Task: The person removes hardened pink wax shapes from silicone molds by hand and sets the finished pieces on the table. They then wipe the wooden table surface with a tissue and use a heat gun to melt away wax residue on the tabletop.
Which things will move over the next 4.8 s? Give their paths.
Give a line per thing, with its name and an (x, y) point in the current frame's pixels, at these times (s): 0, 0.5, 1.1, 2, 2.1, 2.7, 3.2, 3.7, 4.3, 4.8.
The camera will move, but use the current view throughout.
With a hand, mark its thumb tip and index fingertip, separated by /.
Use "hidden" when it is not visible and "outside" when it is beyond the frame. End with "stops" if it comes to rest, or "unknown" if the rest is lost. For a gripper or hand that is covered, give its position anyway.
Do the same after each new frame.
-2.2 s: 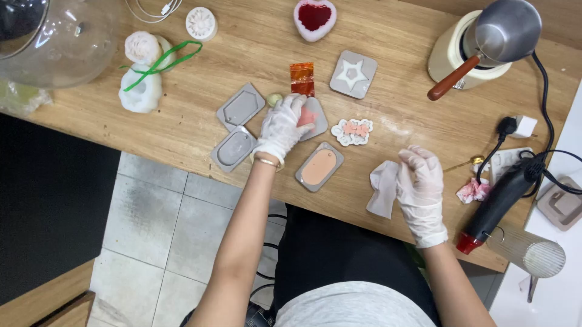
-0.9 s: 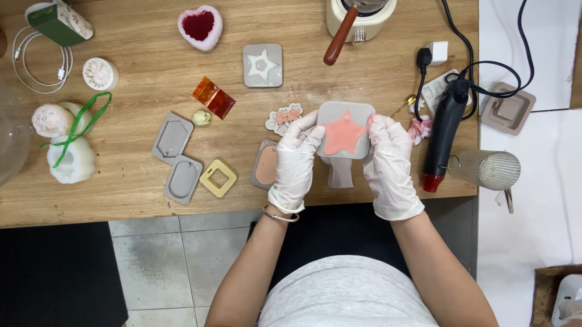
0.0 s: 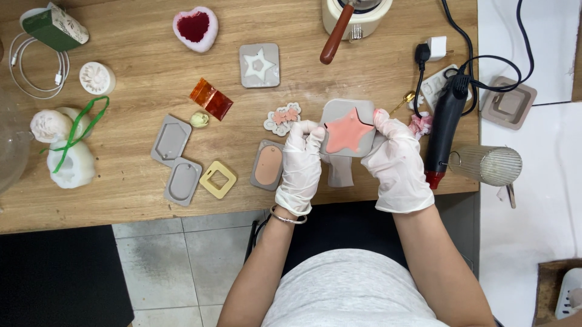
gray star silicone mold: (348, 128) (340, 117) (345, 111) (338, 106) (341, 109) (341, 115) (342, 114) (340, 122) (304, 125) (241, 133)
pink wax star: (347, 131) (339, 121) (345, 114) (339, 110) (343, 113) (351, 122) (354, 124) (353, 129) (360, 134) (375, 129)
left hand: (322, 129)/(322, 132) (314, 126)/(315, 129) (318, 122)/(325, 126) (322, 126)/(323, 134) (328, 130)/(324, 140) (332, 135)/(330, 139) (331, 134)/(330, 137) (341, 137)/(325, 110) (295, 124)/(296, 111) (252, 123)/(233, 112)
right hand: (382, 111)/(372, 111) (364, 125)/(351, 128) (374, 118)/(363, 123) (361, 124)/(355, 122) (360, 124)/(390, 94) (334, 141)/(367, 99) (335, 140)/(369, 110) (338, 139)/(360, 115) (357, 141)/(353, 122) (416, 114)/(361, 111)

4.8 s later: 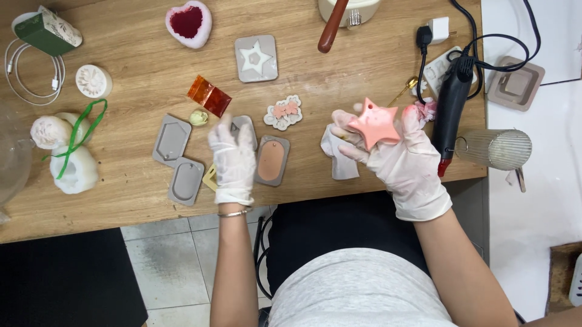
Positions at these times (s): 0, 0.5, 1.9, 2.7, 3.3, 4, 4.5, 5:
gray star silicone mold: (240, 133) (219, 141) stops
pink wax star: (375, 124) (402, 120) (499, 141) (499, 147) (496, 144) (504, 139) (508, 153) (501, 157)
left hand: (248, 124)/(228, 114) (404, 121)/(407, 109) (517, 138)/(513, 135) (520, 145)/(509, 124) (519, 146)/(511, 128) (519, 155)/(521, 128) (519, 155)/(523, 139) (528, 148)/(539, 141)
right hand: (417, 106)/(359, 104) (457, 117)/(435, 113) (547, 154)/(536, 155) (540, 155)/(532, 156) (549, 157)/(541, 157) (534, 167)/(542, 155) (573, 147)/(558, 139) (548, 156)/(541, 152)

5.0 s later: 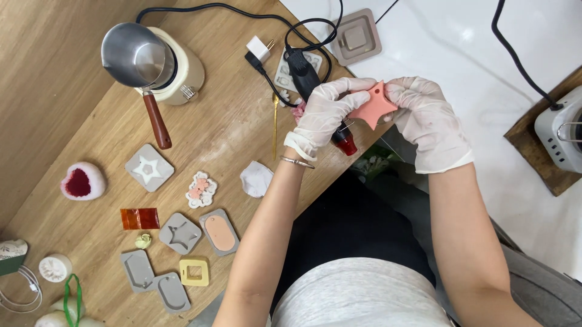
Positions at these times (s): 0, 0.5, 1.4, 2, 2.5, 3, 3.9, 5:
pink wax star: (374, 105) (328, 131) (169, 286) (159, 285) (153, 293) stops
gray oval silicone mold: (219, 233) (219, 233) (219, 233) (210, 211) (384, 105) (382, 108) (347, 139) (280, 164)
peach oval wax piece: (219, 233) (219, 233) (219, 233) (209, 211) (267, 177) (381, 110) (347, 137) (279, 164)
left hand: (366, 97)/(373, 83) (308, 123)/(320, 114) (164, 288)/(162, 289) (159, 281)/(147, 287) (146, 285)/(138, 294) (152, 240)/(143, 236) (305, 137)/(322, 131) (217, 172)/(239, 158)
right hand: (392, 89)/(388, 87) (375, 110)/(368, 98) (187, 241)/(179, 223) (175, 216)/(180, 210) (344, 104)/(346, 102) (356, 100)/(352, 80) (339, 104)/(338, 100) (257, 141)/(255, 141)

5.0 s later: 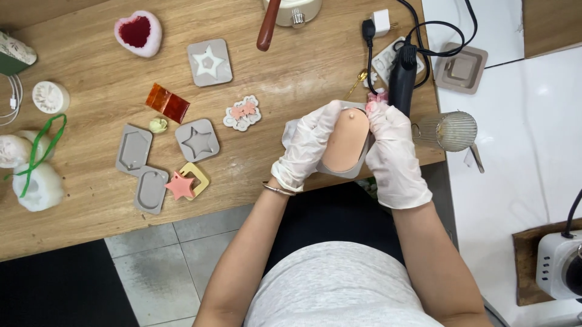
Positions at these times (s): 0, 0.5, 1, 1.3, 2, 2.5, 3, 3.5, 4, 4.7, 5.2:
gray oval silicone mold: (346, 141) (345, 141) (325, 119) (317, 106) (331, 113) (353, 112) (374, 103) (349, 132) (319, 122) (346, 113) (363, 121)
peach oval wax piece: (346, 140) (346, 141) (324, 120) (317, 108) (332, 116) (342, 123) (359, 113) (327, 138) (311, 133) (304, 129) (268, 156)
left hand: (335, 110)/(348, 111) (331, 101)/(349, 111) (295, 88)/(316, 106) (279, 83)/(304, 89) (299, 93)/(308, 86) (315, 96)/(333, 87) (330, 101)/(350, 86) (331, 122)/(342, 134) (318, 132)/(323, 147) (299, 124)/(311, 113) (227, 140)/(272, 139)
right hand: (368, 107)/(363, 106) (366, 103)/(352, 107) (346, 113)/(341, 108) (346, 119)/(334, 123) (343, 128)/(348, 99) (352, 126)/(353, 111) (364, 113)/(367, 102) (347, 124)/(350, 109) (317, 125)/(323, 117) (349, 114)/(347, 103) (375, 121)/(373, 117)

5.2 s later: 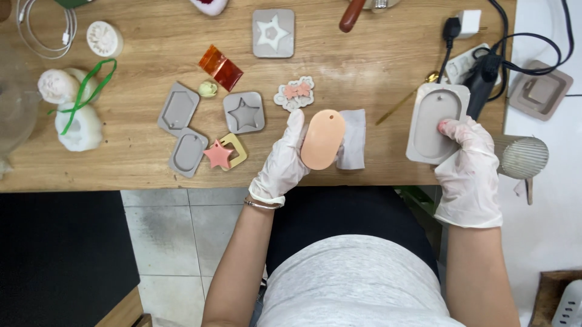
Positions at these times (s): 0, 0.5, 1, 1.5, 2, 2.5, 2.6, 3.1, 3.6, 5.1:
gray oval silicone mold: (437, 123) (412, 120) (399, 124) (394, 127) (392, 101) (495, 131) (513, 138) (487, 167) (480, 175) (463, 186)
peach oval wax piece: (323, 139) (274, 139) (264, 133) (217, 136) (227, 148) stops
left hand: (291, 114)/(334, 122) (244, 130)/(268, 129) (243, 126)/(257, 123) (206, 130)/(195, 121) (411, 126)/(406, 75) (552, 174)/outside (574, 166)/outside (564, 156)/(568, 144) (547, 170)/(545, 158) (530, 183)/(537, 142)
right hand: (451, 125)/(449, 121) (414, 120)/(414, 110) (397, 124)/(396, 115) (395, 126)/(394, 122) (393, 146)/(415, 107) (575, 143)/outside (578, 153)/outside (570, 161)/(574, 156) (559, 169)/(561, 166) (566, 143)/(563, 151)

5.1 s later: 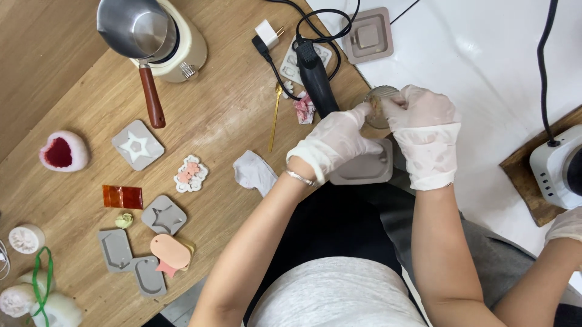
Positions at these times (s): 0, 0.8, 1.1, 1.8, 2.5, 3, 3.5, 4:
gray oval silicone mold: (361, 163) (230, 206) stops
gray square frame mold: (367, 35) (370, 34) (389, 24) (398, 123) (470, 96) (407, 90) (364, 104) (378, 114)
left hand: (379, 151)/(367, 109) (221, 216)/(209, 198) (217, 213)/(176, 205) (403, 117)/(415, 78) (411, 128)/(401, 58) (383, 118)/(382, 82) (354, 121)/(365, 89) (366, 122)/(369, 96)
right hand: (385, 99)/(392, 101) (367, 19)/(380, 6) (400, 10)/outside (398, 146)/(405, 145) (462, 128)/(481, 118) (416, 119)/(427, 93) (369, 109)/(373, 100) (395, 107)/(399, 104)

